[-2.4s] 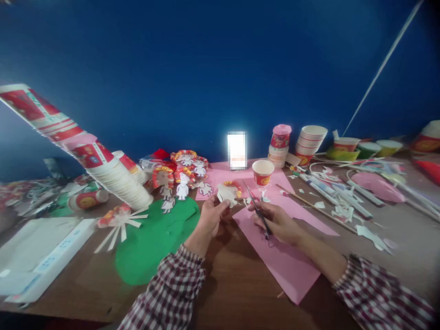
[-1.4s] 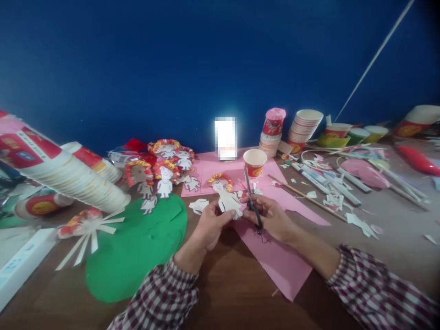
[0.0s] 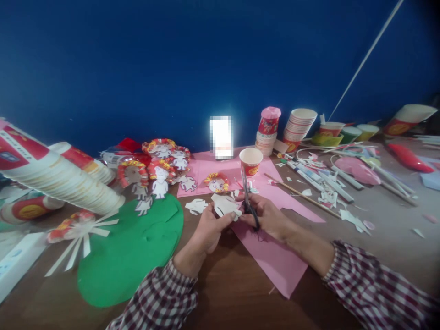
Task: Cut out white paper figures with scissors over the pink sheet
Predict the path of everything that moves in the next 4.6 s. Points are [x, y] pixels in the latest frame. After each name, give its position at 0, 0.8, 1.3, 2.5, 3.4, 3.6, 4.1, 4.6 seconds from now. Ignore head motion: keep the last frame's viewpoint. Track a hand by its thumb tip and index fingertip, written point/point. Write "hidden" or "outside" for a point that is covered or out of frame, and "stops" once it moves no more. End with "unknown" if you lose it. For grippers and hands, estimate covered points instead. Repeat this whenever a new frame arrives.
black-handled scissors: [249, 203] [251, 199] [250, 201] [250, 202] [237, 222] [236, 224] [235, 224] [237, 217]
white paper figure cutout: [225, 206] [224, 209] [224, 207] [232, 225] [222, 213] [217, 209] [218, 210] [226, 215]
left hand: [237, 212]/[233, 201] [237, 212]/[237, 209] [236, 209]/[236, 205] [237, 214]/[237, 216] [221, 200]/[219, 202] [217, 198]/[215, 199] [217, 198]/[214, 199] [224, 202]/[221, 203]
right hand: [240, 221]/[237, 201] [242, 212]/[241, 196] [240, 218]/[239, 200] [243, 216]/[243, 194] [232, 229]/[231, 228] [232, 229]/[231, 233] [230, 231]/[230, 232] [235, 229]/[240, 228]

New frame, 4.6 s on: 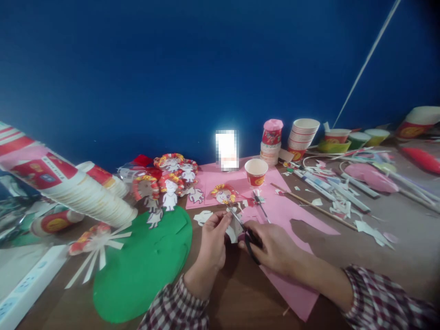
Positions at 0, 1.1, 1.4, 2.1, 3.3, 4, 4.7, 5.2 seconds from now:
right hand: [243, 242]/[248, 241] [247, 236]/[248, 233] [246, 236]/[249, 233] [248, 237]/[248, 234] [248, 237]/[248, 235] [246, 235]/[249, 235] [252, 235]/[256, 236] [251, 233]/[255, 235]

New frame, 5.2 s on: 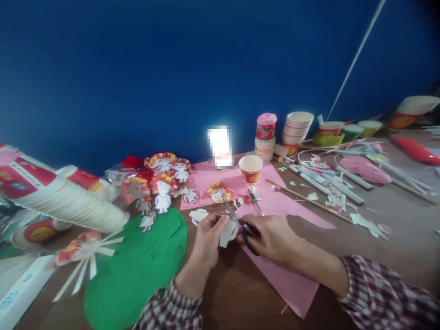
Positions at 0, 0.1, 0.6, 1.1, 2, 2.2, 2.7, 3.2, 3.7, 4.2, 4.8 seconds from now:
black-handled scissors: [241, 223] [241, 223] [242, 224] [245, 222] [243, 224] [243, 224] [243, 224] [243, 224] [244, 224] [248, 219] [250, 214]
right hand: [247, 233]/[252, 234] [247, 232]/[252, 234] [245, 234]/[251, 235] [248, 229]/[251, 231] [246, 236]/[252, 235] [248, 237]/[253, 235] [249, 235]/[254, 236] [249, 236]/[252, 234] [248, 235]/[253, 235] [249, 227]/[254, 230] [244, 227]/[240, 212]

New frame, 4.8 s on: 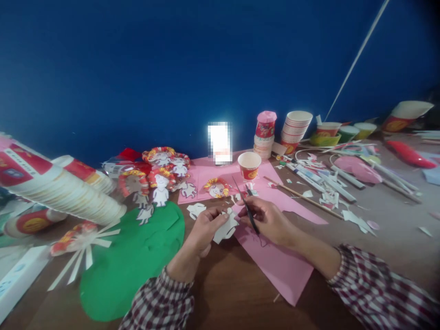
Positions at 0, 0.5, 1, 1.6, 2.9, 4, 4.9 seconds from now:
black-handled scissors: [247, 208] [246, 209] [247, 209] [250, 204] [242, 218] [274, 256] [283, 272]
white paper figure cutout: [226, 226] [229, 232] [229, 229] [227, 213] [206, 203] [221, 215] [232, 227]
left hand: [231, 212]/[229, 214] [237, 219]/[234, 223] [235, 216]/[236, 219] [233, 212]/[232, 206] [211, 203]/[209, 205] [226, 217]/[224, 220] [238, 231]/[237, 227]
right hand: [241, 220]/[238, 206] [240, 222]/[236, 205] [241, 220]/[238, 203] [241, 217]/[242, 199] [240, 223]/[236, 215] [275, 275]/[262, 263] [285, 295]/[270, 283]

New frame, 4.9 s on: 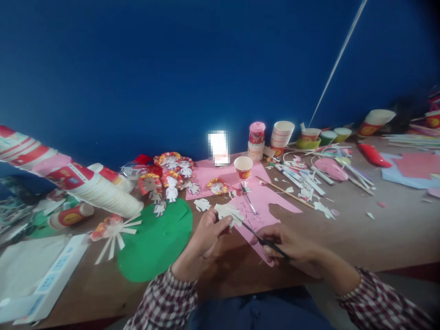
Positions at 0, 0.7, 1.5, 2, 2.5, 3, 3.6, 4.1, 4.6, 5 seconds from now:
black-handled scissors: [261, 240] [257, 238] [256, 238] [255, 237] [254, 237] [254, 235] stops
left hand: [233, 217]/[233, 215] [235, 216]/[229, 213] [232, 213]/[233, 211] [233, 212]/[233, 207] stops
right hand: [260, 251]/[253, 248] [255, 248]/[246, 241] [253, 247]/[247, 243] [252, 246]/[246, 243] [250, 245]/[243, 240] [252, 244]/[243, 239] [251, 245]/[243, 238] [250, 243]/[243, 239] stops

